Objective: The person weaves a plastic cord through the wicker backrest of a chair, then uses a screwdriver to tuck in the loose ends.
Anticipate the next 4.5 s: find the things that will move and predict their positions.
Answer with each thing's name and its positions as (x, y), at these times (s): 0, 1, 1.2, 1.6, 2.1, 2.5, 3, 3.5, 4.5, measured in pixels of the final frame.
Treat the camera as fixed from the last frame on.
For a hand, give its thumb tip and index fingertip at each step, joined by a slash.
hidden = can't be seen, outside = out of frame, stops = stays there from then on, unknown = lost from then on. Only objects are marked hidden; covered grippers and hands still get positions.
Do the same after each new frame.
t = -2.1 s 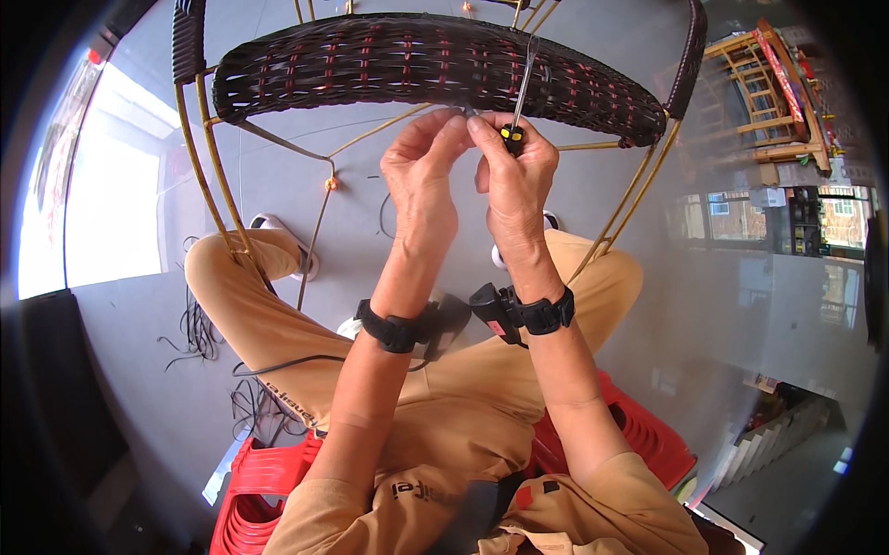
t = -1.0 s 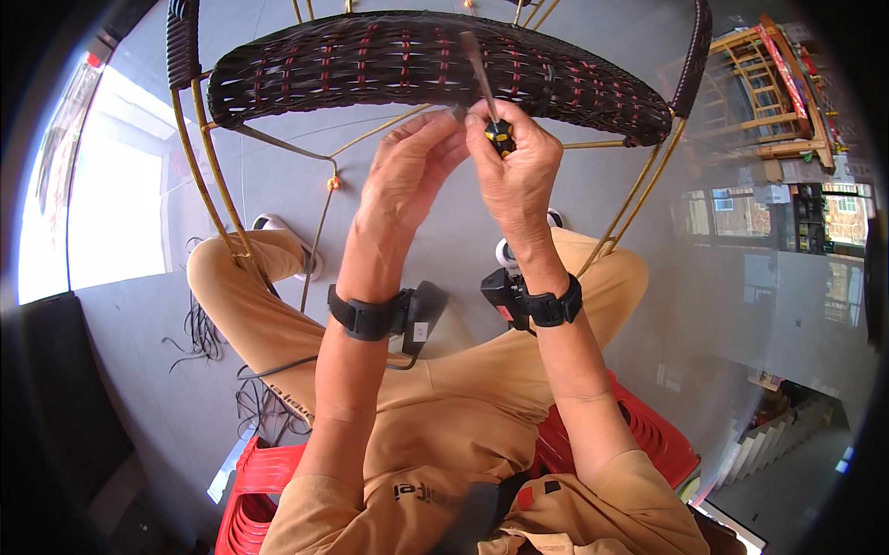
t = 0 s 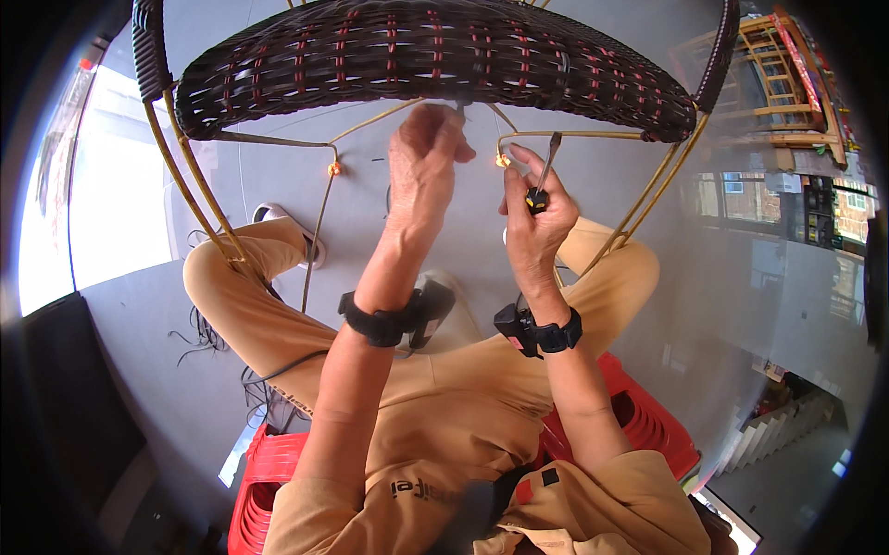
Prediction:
screwdriver with black and yellow handle: (540, 186) (481, 131) (454, 134) (443, 140) (445, 138) (474, 136) (431, 122) (712, 451) hidden
left hand: (459, 116)/(459, 121) (461, 116)/(474, 101) (454, 116)/(454, 101) (449, 110)/(451, 106) (447, 107)/(448, 112) (452, 106)/(456, 101) (432, 98)/(431, 85) (420, 85)/(428, 72) (465, 98)/(480, 97)
right hand: (511, 175)/(512, 154) (478, 126)/(474, 110) (468, 141)/(464, 121) (454, 131)/(461, 127) (444, 135)/(449, 115) (463, 137)/(461, 125) (439, 121)/(440, 108) (714, 450)/(726, 433) (739, 462)/(746, 459)

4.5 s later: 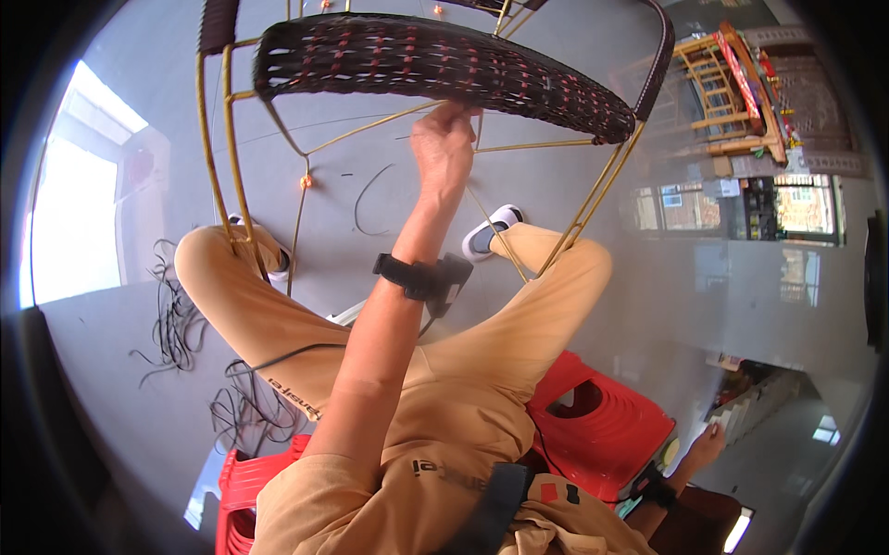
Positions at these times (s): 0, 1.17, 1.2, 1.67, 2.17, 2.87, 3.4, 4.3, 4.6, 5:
short dark plastic weaving cord: hidden (467, 108) (467, 107) (455, 105) (450, 100) (431, 102) stops
left hand: (460, 109)/(471, 109) (426, 111)/(420, 98) (425, 107)/(418, 93) (458, 102)/(464, 90) (423, 94)/(428, 83) (429, 106)/(431, 83) (431, 110)/(429, 86) (423, 77)/(434, 66) (424, 74)/(434, 64) (425, 73)/(443, 61)
right hand: (711, 421)/(716, 418) (469, 113)/(463, 111) (468, 114)/(462, 114) (456, 98)/(454, 103) (459, 97)/(452, 96) (462, 94)/(464, 78) (460, 83)/(461, 78) (466, 104)/(465, 85) (468, 100)/(464, 86) (476, 166)/(456, 160)

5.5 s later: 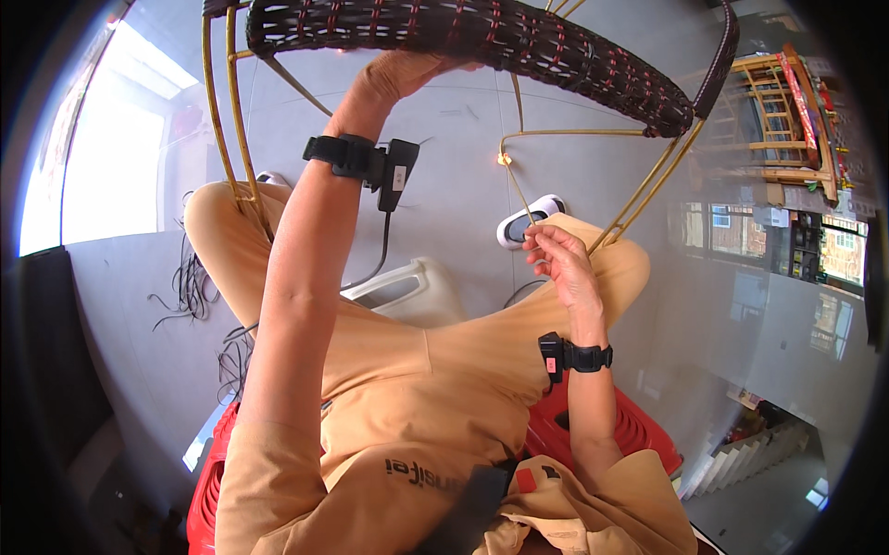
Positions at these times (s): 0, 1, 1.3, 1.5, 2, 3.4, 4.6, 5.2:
short dark plastic weaving cord: (467, 69) (490, 72) (489, 90) (488, 84) (488, 84) (498, 81) stops
left hand: (466, 45)/(479, 34) (478, 67)/(488, 50) (452, 67)/(455, 50) (455, 106)/(455, 90) (467, 101)/(467, 83) (450, 95)/(445, 83) (487, 82)/(486, 69) (483, 77)/(485, 69)
right hand: (538, 234)/(529, 233) (486, 77)/(490, 75) (495, 90)/(490, 85) (494, 90)/(487, 83) (489, 86)/(483, 85) (505, 93)/(500, 91) (516, 81)/(515, 81) (508, 85)/(520, 81)

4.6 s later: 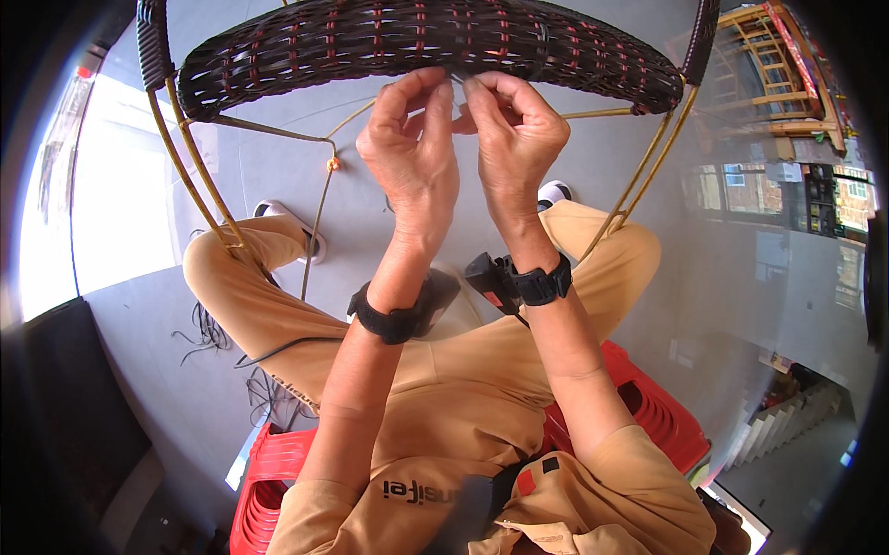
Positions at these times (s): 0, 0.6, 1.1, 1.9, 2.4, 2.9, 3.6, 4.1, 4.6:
left hand: (441, 89)/(437, 75) (436, 84)/(437, 75) (435, 86)/(436, 75) (433, 85)/(434, 74) (436, 88)/(434, 75) (408, 109)/(397, 83) (407, 72)/(402, 59) stops
right hand: (471, 82)/(471, 82) (464, 87)/(474, 81) (466, 85)/(470, 77) (472, 81)/(474, 72) (468, 81)/(469, 67) (465, 79)/(470, 69) (474, 74)/(467, 64) (472, 77)/(475, 72) (460, 66)/(474, 62)

